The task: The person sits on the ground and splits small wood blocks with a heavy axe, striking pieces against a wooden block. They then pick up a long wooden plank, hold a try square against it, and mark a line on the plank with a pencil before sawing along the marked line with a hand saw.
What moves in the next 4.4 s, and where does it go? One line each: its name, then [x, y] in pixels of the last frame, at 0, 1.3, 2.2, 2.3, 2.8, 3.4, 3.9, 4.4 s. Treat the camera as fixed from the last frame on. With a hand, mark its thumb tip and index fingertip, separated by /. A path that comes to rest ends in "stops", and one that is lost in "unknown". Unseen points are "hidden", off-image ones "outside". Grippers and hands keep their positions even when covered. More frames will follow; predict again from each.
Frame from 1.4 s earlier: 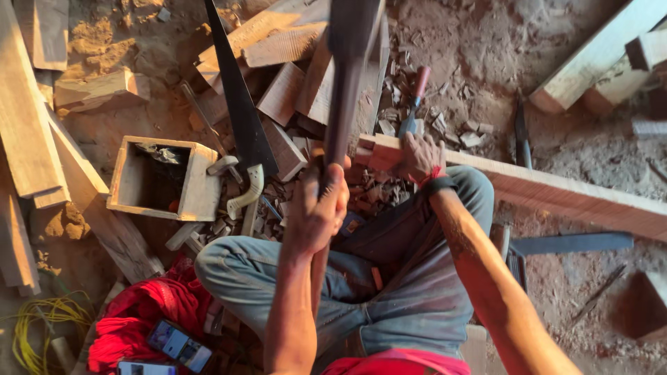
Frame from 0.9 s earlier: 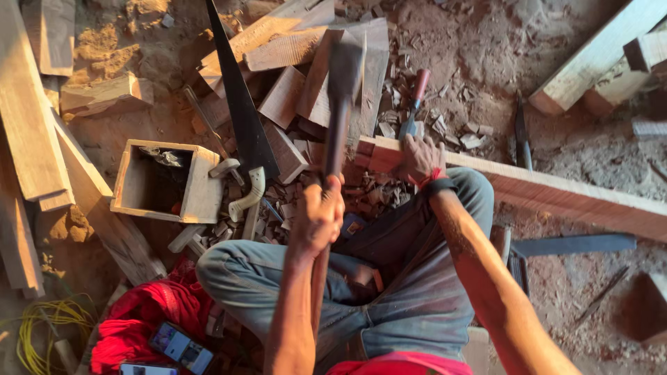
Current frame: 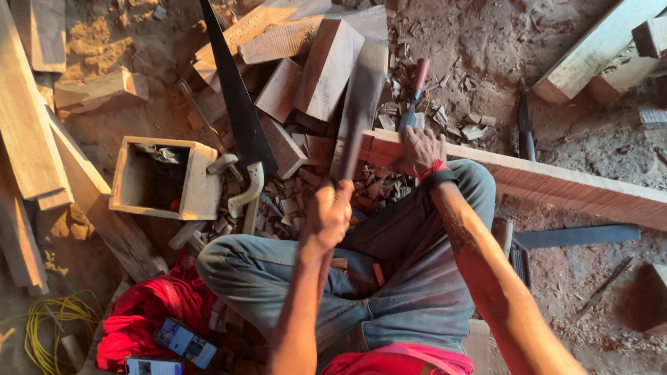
long-handled axe: [343, 177] [338, 189] [342, 174] [347, 196] [346, 196] [346, 203] [346, 203] [270, 247]
long wooden plank: [532, 183] [530, 182] [538, 185] [537, 185] [538, 184] [536, 181] [540, 180] [560, 181]
left hand: [347, 178]/[348, 200] [342, 186]/[341, 205] [347, 174]/[351, 201] [352, 182]/[350, 199] [349, 186]/[350, 210] [353, 189]/[353, 199] [351, 192]/[350, 207] [286, 246]/[274, 237]
right hand: [387, 167]/[406, 130] [390, 167]/[405, 130] [388, 169]/[407, 137] [389, 171]/[407, 139] [390, 163]/[406, 131] [389, 169]/[407, 134] [392, 166]/[409, 128] [391, 156]/[390, 117]

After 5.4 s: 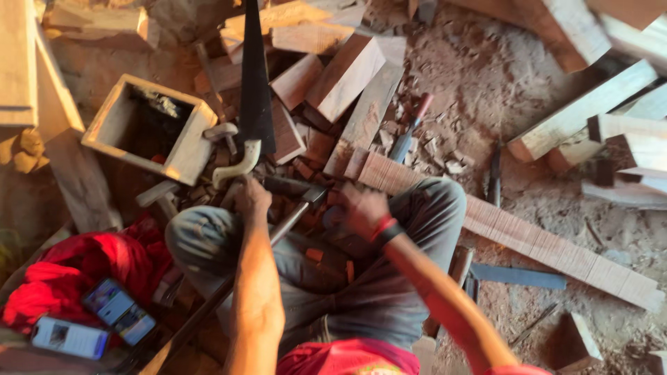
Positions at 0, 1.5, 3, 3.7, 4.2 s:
blue tape measure: [333, 217] [378, 119] [384, 113] [383, 113] [374, 131]
blue pencil: hidden [337, 181] [337, 172] [339, 175] [308, 175]
left hand: [264, 185]/[241, 168] [355, 169]/[352, 182] [356, 151]/[357, 148] [357, 151]/[358, 149] [329, 188]/[321, 190]
right hand: [338, 219]/[348, 190] [367, 138]/[379, 100] [368, 134]/[381, 96] [369, 136]/[381, 100] [354, 159]/[360, 120]

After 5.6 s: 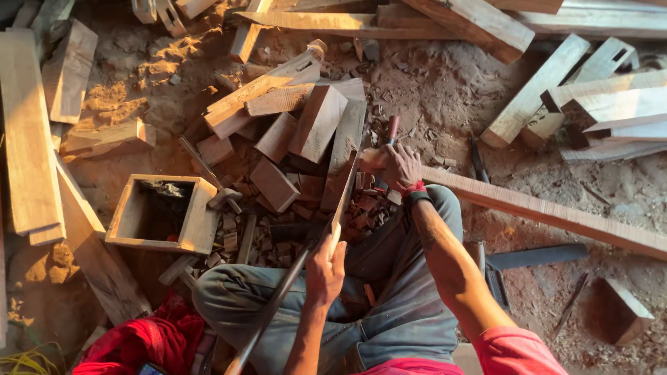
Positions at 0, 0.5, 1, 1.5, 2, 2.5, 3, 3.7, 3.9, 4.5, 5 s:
long wooden plank: [526, 205] [524, 193] [511, 191] [524, 183] [527, 183] [519, 181] [517, 179] [512, 182] [521, 180] [519, 182] [508, 183]
hand saw: [344, 198] [361, 158] [345, 211] [359, 170] [370, 120] [367, 140] [338, 230] [332, 214] [349, 185] [364, 126] [324, 260]
left hand: [343, 243]/[336, 237] [364, 188]/[357, 192] [336, 285]/[331, 267] [354, 218]/[350, 207] [376, 143]/[373, 146] [370, 164]/[369, 163] [336, 283]/[332, 269] [336, 284]/[327, 263] [342, 272]/[333, 249] [366, 155]/[362, 147] [316, 307]/[306, 290]
right hand: [371, 171]/[380, 149] [377, 165]/[370, 142] [376, 166]/[371, 150] [377, 155]/[384, 126] [370, 160]/[387, 135] [367, 160]/[385, 136] [370, 159]/[390, 143] [371, 160]/[386, 139] [376, 155]/[388, 141] [363, 157]/[380, 130] [369, 151]/[389, 142]

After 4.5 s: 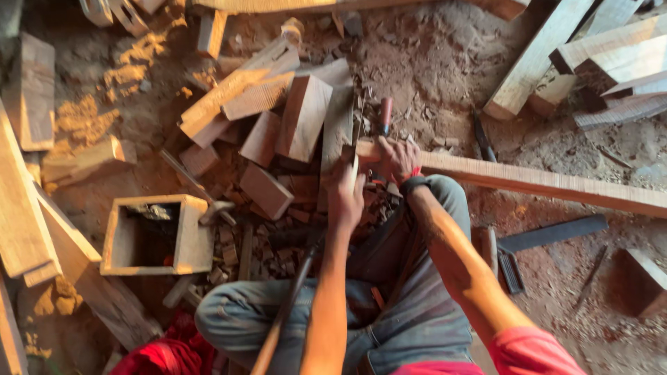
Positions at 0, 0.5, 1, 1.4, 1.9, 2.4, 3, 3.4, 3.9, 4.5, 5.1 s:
long-handled axe: [292, 292] [292, 292] [292, 292] [292, 292] [292, 292] [292, 292] [272, 293] [267, 296] [280, 283] [280, 294] [280, 292]
long wooden plank: [526, 180] [514, 179] [516, 186] [518, 182] [521, 191] [497, 192] stops
hand saw: [357, 135] [332, 285] [285, 253] [292, 236] [280, 213] [240, 162] [235, 164] stops
red-handled chisel: [385, 123] [385, 123] [385, 123] [385, 123] [385, 123] [385, 123] [385, 123] [385, 123] [385, 123] [365, 107] [337, 122]
dark metal chisel: [484, 140] [484, 140] [484, 140] [484, 140] [484, 140] [484, 140] [508, 96] [445, 111] [455, 122] stops
left hand: [362, 174]/[357, 165] [331, 340]/[318, 323] [310, 358]/[294, 350] [312, 343]/[296, 342] [297, 323]/[279, 323] [271, 233]/[266, 210] [306, 234]/[293, 224] [306, 250]/[292, 238] [317, 247]/[304, 249] [323, 243]/[308, 241] [322, 240]/[304, 233]
right hand: [360, 168]/[375, 137] [366, 158]/[386, 144] [372, 180]/[386, 174] [387, 168]/[398, 163] [379, 174]/[386, 171] [410, 120]/[407, 113] [510, 126]/[523, 112] [462, 131]/[469, 127] [396, 116]/[408, 100] [369, 80]/[366, 69] [325, 109]/[338, 114]

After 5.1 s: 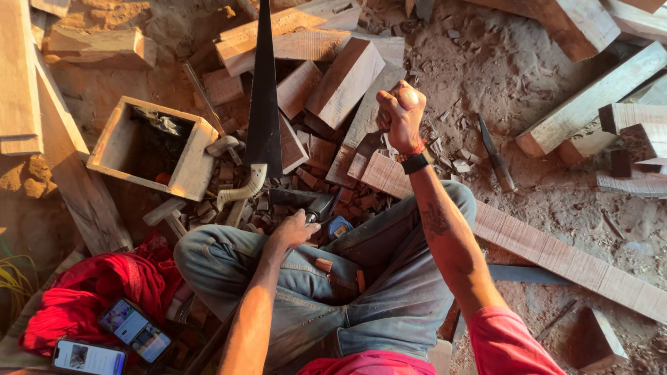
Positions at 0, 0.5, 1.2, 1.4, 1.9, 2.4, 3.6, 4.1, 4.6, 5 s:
long-handled axe: [267, 260] [267, 263] [269, 181] [241, 102] [321, 168] [319, 178] [233, 241] [246, 251] [232, 260] [228, 269]
long wooden plank: [516, 235] [516, 235] [516, 235] [516, 235] [516, 235] [516, 235] [545, 273] [530, 271] [532, 260] [532, 260]
red-handled chisel: [394, 112] [388, 118] [381, 124] [378, 128] hidden hidden [465, 152] [458, 166] [433, 106] [377, 123]
left hand: [322, 223]/[304, 208] [320, 226]/[305, 219] [289, 184]/[274, 185] [258, 59]/[211, 9] [347, 163]/[336, 135] [346, 162]/[338, 138] [301, 196]/[297, 205] [313, 206]/[295, 222] [304, 211]/[285, 221] [298, 215]/[278, 219]
right hand: [382, 94]/[394, 104] [376, 100]/[385, 109] [365, 115]/[372, 118] [360, 120]/[370, 122] [356, 127]/[354, 113] [369, 118]/[375, 102] [361, 188]/[355, 180] [376, 183]/[350, 180] [451, 72]/[433, 82] [362, 79]/[369, 78]

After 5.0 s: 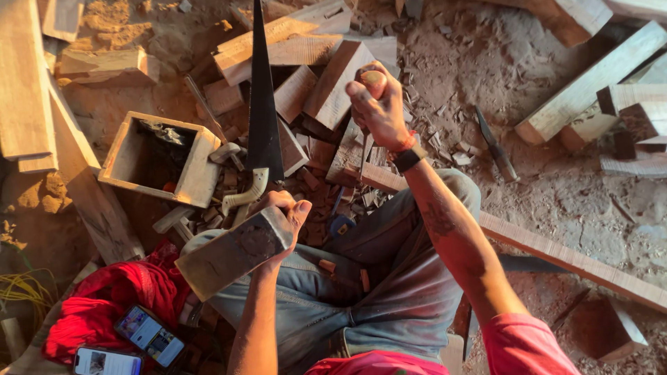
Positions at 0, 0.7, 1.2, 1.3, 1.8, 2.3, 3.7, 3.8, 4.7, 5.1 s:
long-handled axe: [252, 245] [250, 253] [251, 246] [251, 246] [244, 218] [298, 148] [347, 170] [342, 206] [329, 265] [318, 221]
red-handled chisel: [369, 120] [368, 124] [366, 112] [366, 110] [367, 117] [384, 122] [434, 114] [470, 73] [505, 100] hidden
left hand: [307, 200]/[291, 205] [309, 205]/[293, 209] [310, 199]/[293, 202] [311, 196]/[293, 199] [316, 178]/[300, 184] [316, 142]/[302, 135] [373, 182]/[358, 157] [362, 213]/[343, 194] [348, 263]/[326, 251] [339, 235]/[314, 218]
right hand: [353, 84]/[360, 82] [345, 89]/[358, 90] [347, 73]/[358, 76] [348, 70]/[358, 74] [333, 96]/[354, 103] [356, 106]/[362, 105] [445, 76]/[435, 72] [474, 31]/[456, 52] [460, 124]/[447, 119] [452, 103]/[457, 73]

